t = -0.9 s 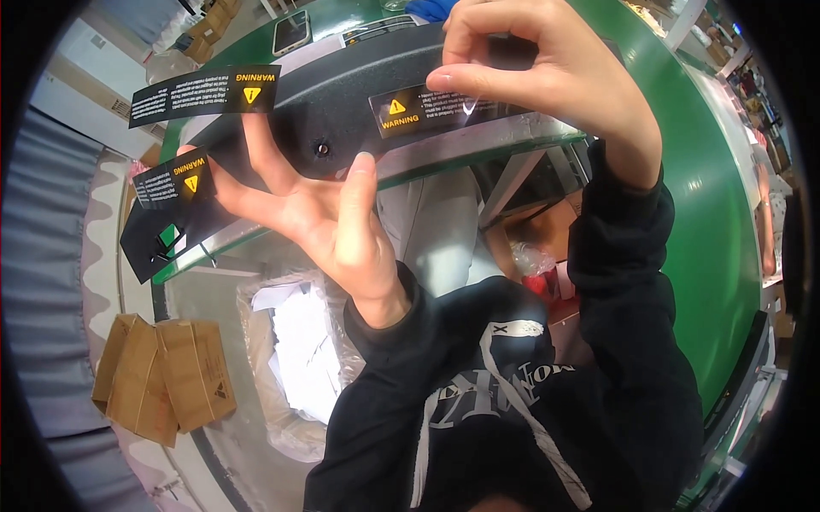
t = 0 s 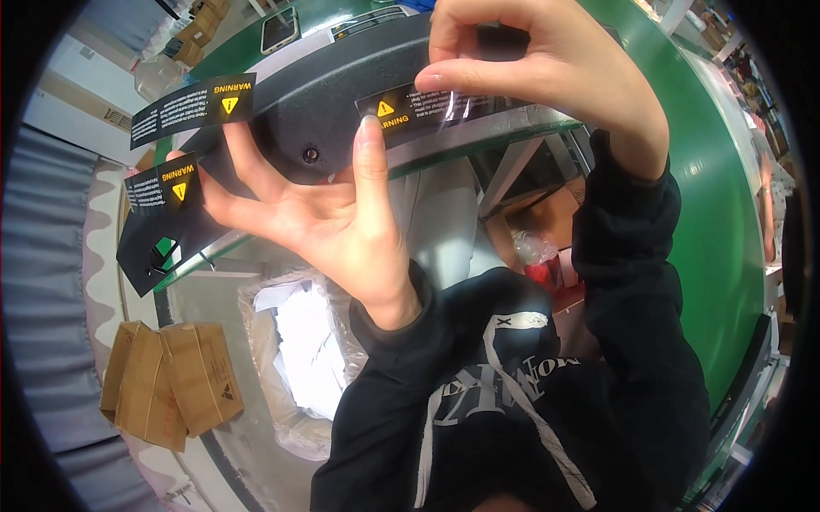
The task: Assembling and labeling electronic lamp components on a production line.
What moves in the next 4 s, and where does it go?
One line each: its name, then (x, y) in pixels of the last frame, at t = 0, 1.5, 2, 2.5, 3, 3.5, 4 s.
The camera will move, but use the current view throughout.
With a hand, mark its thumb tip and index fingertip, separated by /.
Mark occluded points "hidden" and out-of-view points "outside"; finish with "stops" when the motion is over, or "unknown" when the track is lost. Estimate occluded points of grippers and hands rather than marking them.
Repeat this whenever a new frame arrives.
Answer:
long black lamp housing: (343, 109) (343, 109) (343, 109) (343, 109) (343, 109) (392, 66) (616, 101)
black warning sticker: (438, 102) (468, 90) (471, 89) (482, 84) (453, 96) (438, 80) (633, 258)
black warning sticker: (192, 108) (205, 110) (201, 109) (223, 86) (190, 125) (164, 139) hidden
black warning sticker: (161, 189) (170, 200) (165, 197) (180, 174) (160, 249) (158, 244) (50, 199)
left hand: (379, 122)/(194, 139) (370, 124)/(182, 148) (359, 124)/(180, 147) (365, 123)/(183, 145) (355, 132)/(181, 181) (348, 89)/(176, 189) (639, 117)/(90, 89)
right hand: (437, 89)/(458, 68) (506, 83)/outside (512, 91)/outside (546, 35)/outside (502, 116)/(483, 74) (615, 33)/(546, 7) (696, 228)/(662, 188)

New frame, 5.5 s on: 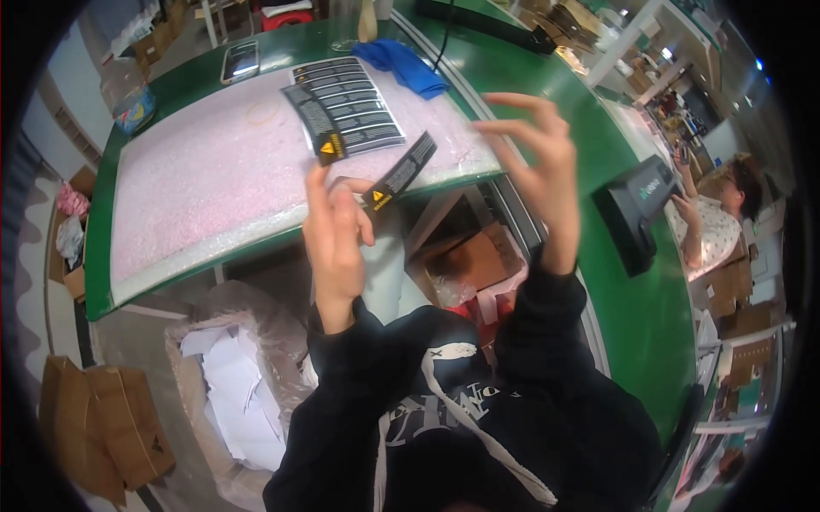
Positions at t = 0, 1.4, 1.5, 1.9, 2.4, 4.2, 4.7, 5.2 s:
black warning sticker: (314, 123) (222, 185) (218, 183) (221, 181) (222, 188) (217, 200) stops
left hand: (330, 196)/(322, 161) (301, 210)/(242, 186) (301, 209)/(242, 185) (300, 210)/(243, 186) (299, 211)/(243, 187) (294, 215)/(243, 201) unknown
right hand: (493, 137)/(488, 125) (427, 133)/(450, 92) stops

